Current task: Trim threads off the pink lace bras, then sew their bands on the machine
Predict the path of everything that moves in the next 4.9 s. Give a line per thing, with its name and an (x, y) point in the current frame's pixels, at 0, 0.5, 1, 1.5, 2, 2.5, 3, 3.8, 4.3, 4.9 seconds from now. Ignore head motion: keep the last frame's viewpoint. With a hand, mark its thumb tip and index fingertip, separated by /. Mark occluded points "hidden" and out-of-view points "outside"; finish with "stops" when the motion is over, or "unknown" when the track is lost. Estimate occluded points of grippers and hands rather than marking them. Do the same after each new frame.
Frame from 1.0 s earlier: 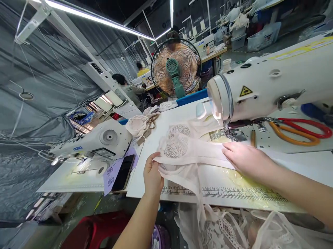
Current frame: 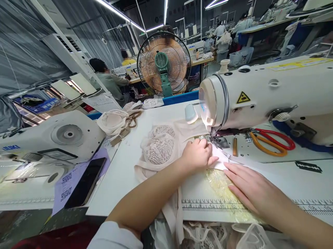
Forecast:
pale pink lace bra: (162, 156) (161, 152) (162, 150) (164, 147) (163, 147) (171, 163) (169, 162) (168, 151) stops
left hand: (219, 160)/(210, 148) (213, 156)/(208, 148) (209, 165)/(213, 159) (205, 153)/(208, 150) (200, 148)/(203, 144) (150, 158)/(157, 153) (163, 143)/(164, 142) (207, 151)/(210, 150) (214, 156)/(212, 151) (216, 158)/(212, 151)
right hand: (230, 187)/(222, 174) (224, 181)/(217, 170) (222, 180)/(214, 169) (224, 179)/(216, 172) (183, 218)/(181, 206) (217, 221)/(206, 224) (218, 163)/(211, 166) (202, 169)/(199, 165) (222, 184)/(214, 169) (223, 182)/(216, 169)

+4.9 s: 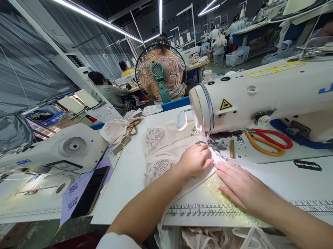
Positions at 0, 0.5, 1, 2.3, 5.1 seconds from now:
pale pink lace bra: (165, 158) (165, 157) (165, 157) (164, 153) (163, 135)
left hand: (213, 161)/(210, 154) (214, 162)/(211, 154) (213, 164)/(210, 155) (208, 158)/(208, 157) (140, 169)/(138, 156)
right hand: (221, 185)/(214, 172) (221, 185)/(215, 172) (221, 184)/(215, 172) (223, 178)/(217, 168) unknown

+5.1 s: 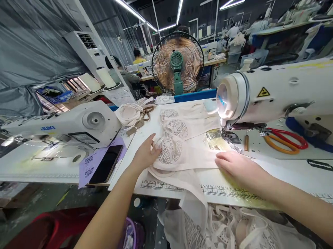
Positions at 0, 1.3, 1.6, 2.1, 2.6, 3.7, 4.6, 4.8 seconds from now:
pale pink lace bra: (174, 156) (176, 151) (175, 150) (177, 147) (178, 145) (185, 155) (186, 150) (182, 146)
left hand: (156, 148)/(155, 136) (225, 150)/(223, 146) (224, 151)/(223, 145) (219, 154)/(223, 152) (219, 149)/(220, 148) (185, 154)/(188, 141) (195, 138)/(197, 138) (218, 135)/(213, 135)

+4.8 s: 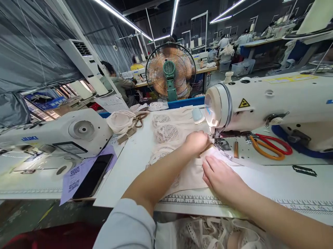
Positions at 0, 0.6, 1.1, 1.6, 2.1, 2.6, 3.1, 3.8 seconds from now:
pale pink lace bra: (174, 154) (171, 151) (172, 149) stops
left hand: (210, 142)/(206, 142) (215, 162)/(215, 155) (215, 159)/(216, 154) (216, 159)/(217, 153) (219, 163)/(218, 153) (218, 160)/(215, 152) (217, 159)/(214, 152) (219, 164)/(217, 159)
right hand: (206, 174)/(203, 165) (211, 176)/(207, 165) (225, 184)/(218, 170) (225, 183)/(219, 169) (226, 182)/(220, 170) (227, 179)/(221, 167) stops

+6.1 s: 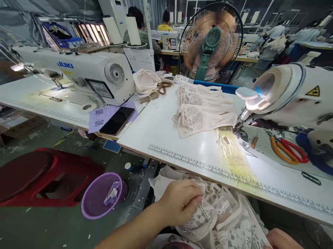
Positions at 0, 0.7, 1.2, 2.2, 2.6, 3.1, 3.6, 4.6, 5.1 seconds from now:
pale pink lace bra: (203, 214) (267, 230) (192, 134) (187, 127) (188, 124) (192, 121) (195, 121) (192, 118) (197, 129)
left hand: (200, 200)/(207, 202) (252, 248)/outside (178, 123)/(176, 124) (236, 147)/(229, 135) (236, 142)/(229, 133) (227, 144)/(231, 142) (232, 144)/(232, 144) (228, 131)/(226, 131) (190, 129)/(196, 123)

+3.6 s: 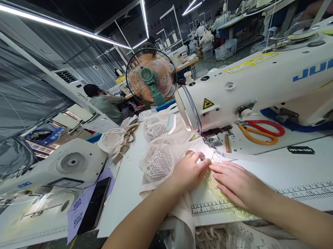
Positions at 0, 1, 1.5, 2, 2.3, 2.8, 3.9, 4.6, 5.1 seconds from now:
pale pink lace bra: (160, 167) (161, 160) (169, 171) (181, 219) (168, 183) (173, 171) (170, 171) (169, 168) (166, 165)
left hand: (208, 168)/(210, 165) (199, 152)/(200, 149) (164, 173)/(168, 161) (153, 180)/(161, 179) (148, 169)/(152, 172) (199, 141)/(195, 140) (208, 164)/(205, 155) (210, 163)/(205, 154) (209, 164)/(206, 158)
right hand: (220, 183)/(212, 180) (219, 183)/(214, 185) (208, 213)/(198, 213) (242, 187)/(246, 203) (221, 166)/(215, 171) (202, 188)/(195, 175) (220, 184)/(209, 169) (221, 183)/(209, 168) (220, 178)/(210, 166)

